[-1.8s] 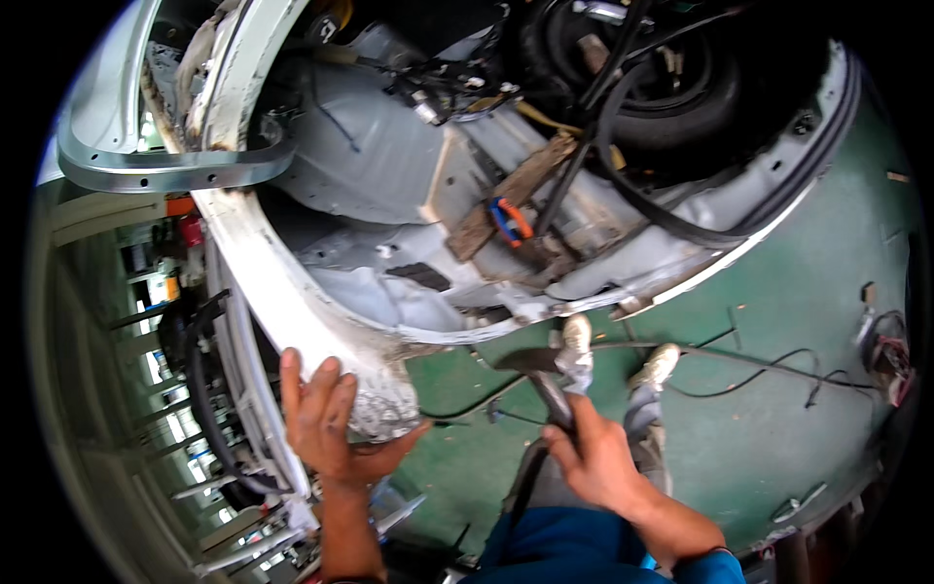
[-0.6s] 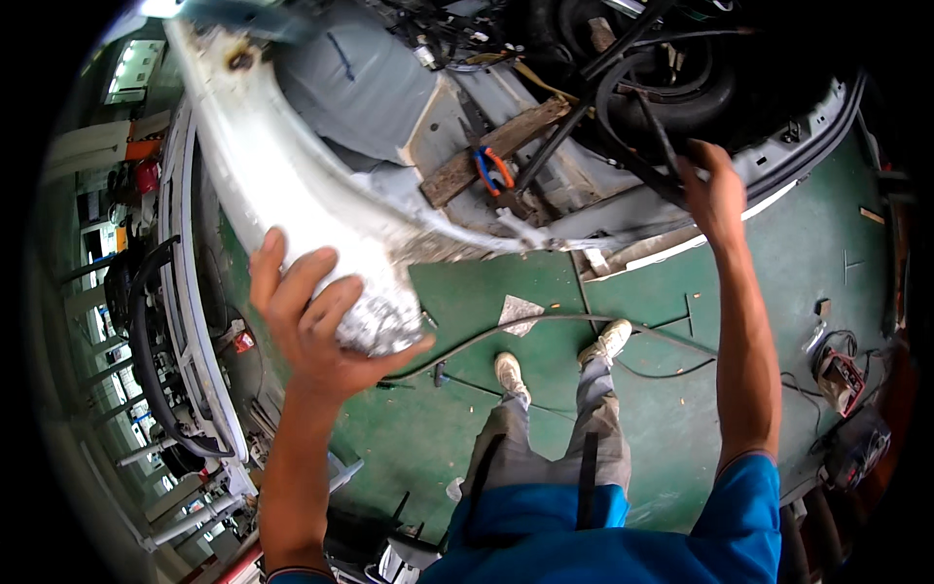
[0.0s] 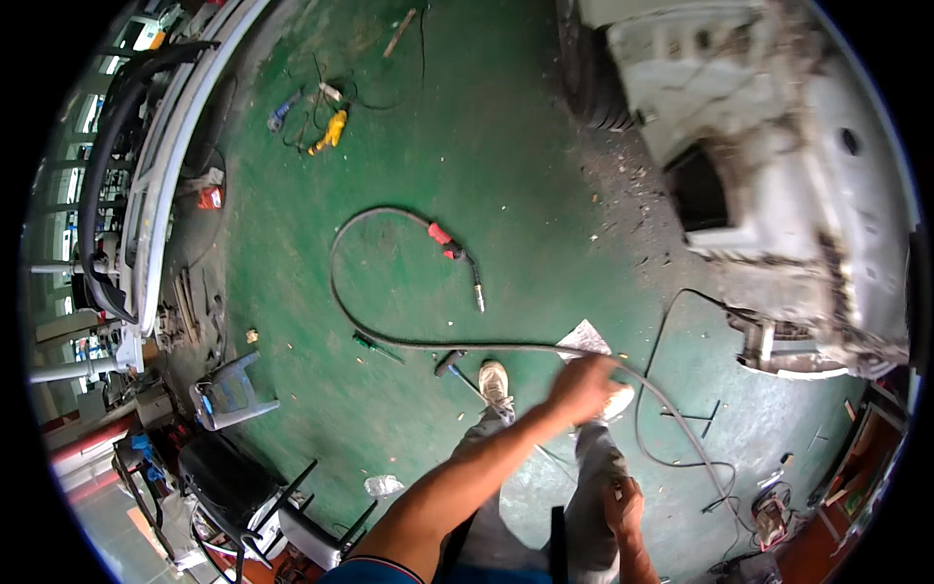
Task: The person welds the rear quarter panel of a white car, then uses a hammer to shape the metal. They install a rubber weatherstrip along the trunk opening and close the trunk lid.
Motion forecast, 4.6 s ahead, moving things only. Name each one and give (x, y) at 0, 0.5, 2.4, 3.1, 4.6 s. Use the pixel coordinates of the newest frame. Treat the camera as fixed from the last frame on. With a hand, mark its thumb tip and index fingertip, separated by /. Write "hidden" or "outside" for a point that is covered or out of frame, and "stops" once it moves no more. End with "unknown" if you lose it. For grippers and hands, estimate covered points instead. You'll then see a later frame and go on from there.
left hand: (617, 388)/(613, 366) (463, 270)/(455, 270) unknown
right hand: (604, 491)/(610, 482) (588, 435)/(591, 417) unknown

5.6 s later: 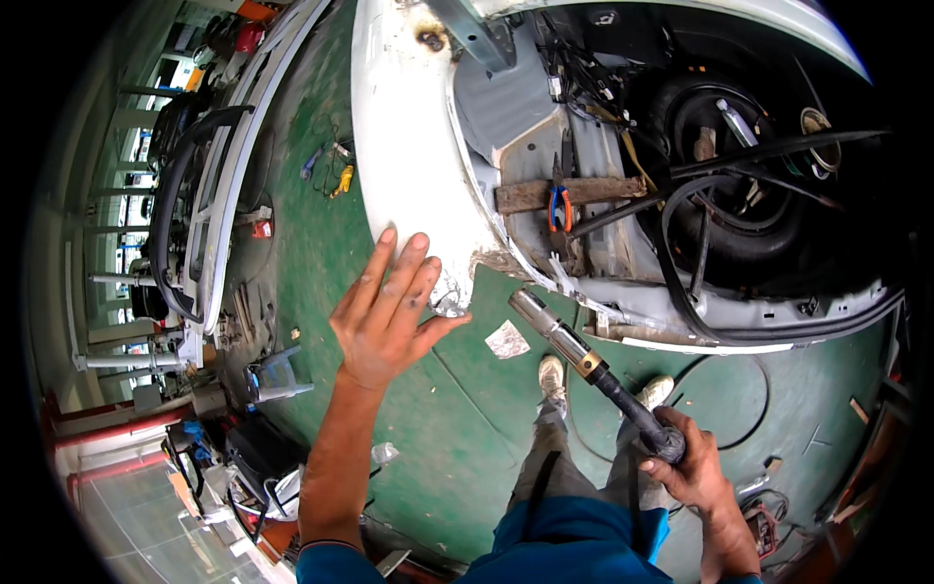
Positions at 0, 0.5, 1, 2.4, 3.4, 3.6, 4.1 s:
MIG welding torch with cable: (606, 383) (597, 385) (606, 382) (613, 378) (611, 376) (614, 375) (646, 364)

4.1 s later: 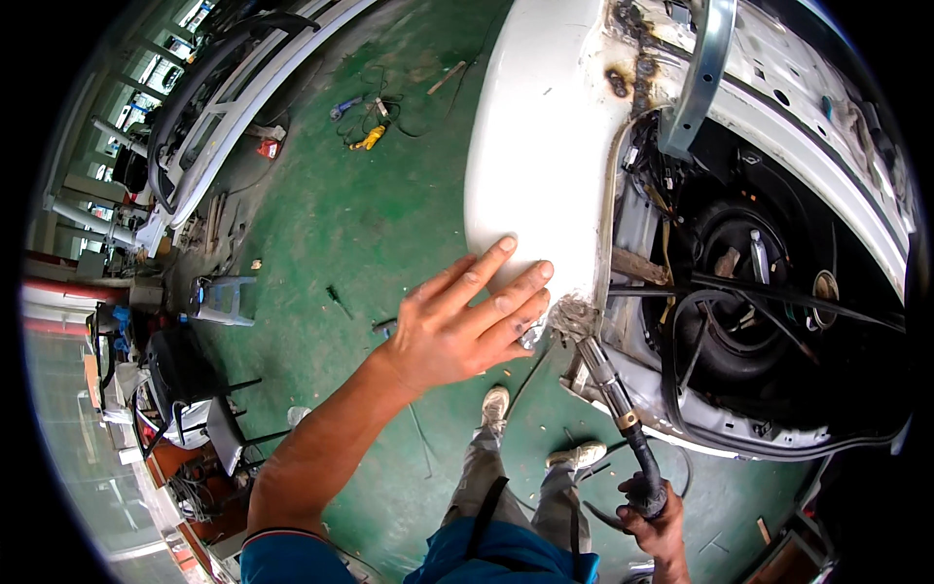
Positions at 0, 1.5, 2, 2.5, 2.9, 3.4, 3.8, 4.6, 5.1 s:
MIG welding torch with cable: (632, 434) (589, 443) stops
left hand: (518, 340)/(532, 298) (511, 332)/(532, 296) (517, 334)/(530, 297) (515, 332)/(533, 298) (502, 333)/(531, 296) (520, 331)/(534, 296) (516, 333)/(534, 296) (508, 324)/(530, 294) (514, 330)/(529, 296)
right hand: (614, 513)/(634, 482) (591, 524)/(613, 491) (594, 518)/(614, 485) stops

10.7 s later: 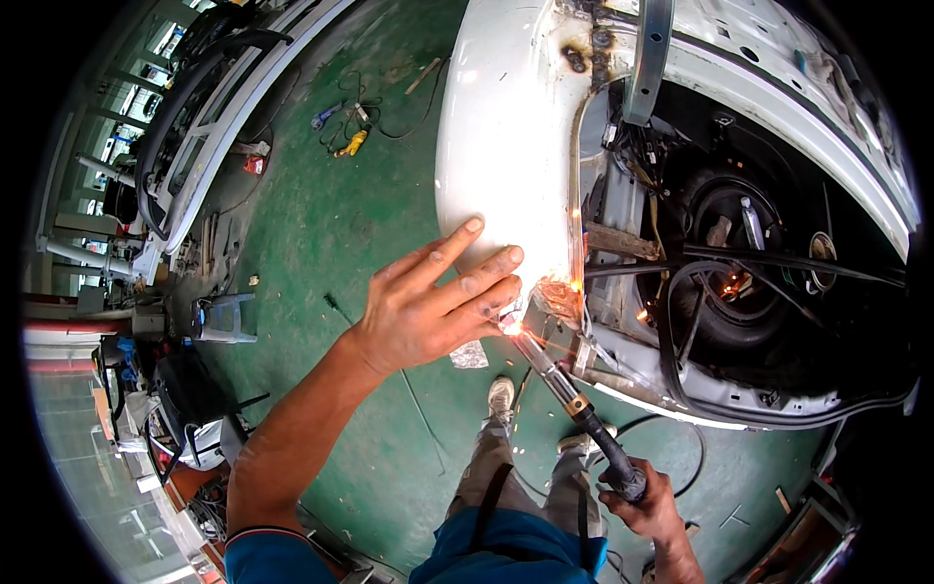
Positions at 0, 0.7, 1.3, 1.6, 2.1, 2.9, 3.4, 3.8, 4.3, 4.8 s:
MIG welding torch with cable: (585, 418) (589, 421) (587, 418) (588, 420) (594, 419) (593, 419) (593, 424) (584, 432) (586, 449) (611, 448)
left hand: (498, 324)/(510, 282) (496, 318)/(505, 281) (491, 325)/(511, 282) (494, 323)/(510, 283) (491, 322)/(507, 285) (481, 310)/(504, 285) (496, 321)/(504, 282) (492, 316)/(499, 282) (478, 322)/(492, 276) (497, 475)/(505, 449)
right hand: (603, 502)/(618, 465) (603, 502)/(618, 465) (603, 502)/(618, 469) (604, 503)/(619, 470) (608, 502)/(621, 473) (605, 501)/(618, 467) (606, 506)/(620, 476) (599, 511)/(616, 474) (591, 519)/(611, 489) (598, 522)/(619, 495)

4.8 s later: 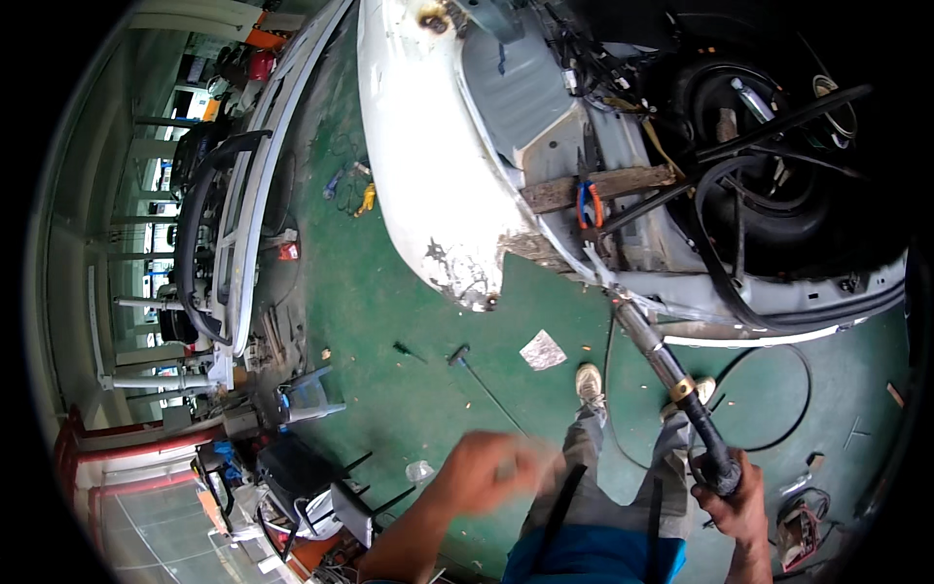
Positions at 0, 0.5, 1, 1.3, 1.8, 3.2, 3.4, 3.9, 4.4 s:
MIG welding torch with cable: (690, 404) (656, 406) (663, 363) (658, 359) (652, 355) (672, 376) (666, 379) (640, 364) (633, 360)
left hand: (546, 472)/(552, 441) (733, 510)/(744, 474) (767, 393)/(724, 406) (766, 377)/(723, 391) (761, 377)/(722, 385) (701, 563)/(716, 515) (663, 579)/(659, 534) (750, 391)/(704, 410) (744, 383)/(698, 406)
right hand: (694, 496)/(712, 458) (692, 505)/(708, 461) (724, 471)/(723, 432) (726, 459)/(724, 422) (720, 461)/(721, 422) (706, 477)/(718, 431) (703, 478)/(714, 434) (704, 465)/(706, 436) (699, 459)/(702, 432)

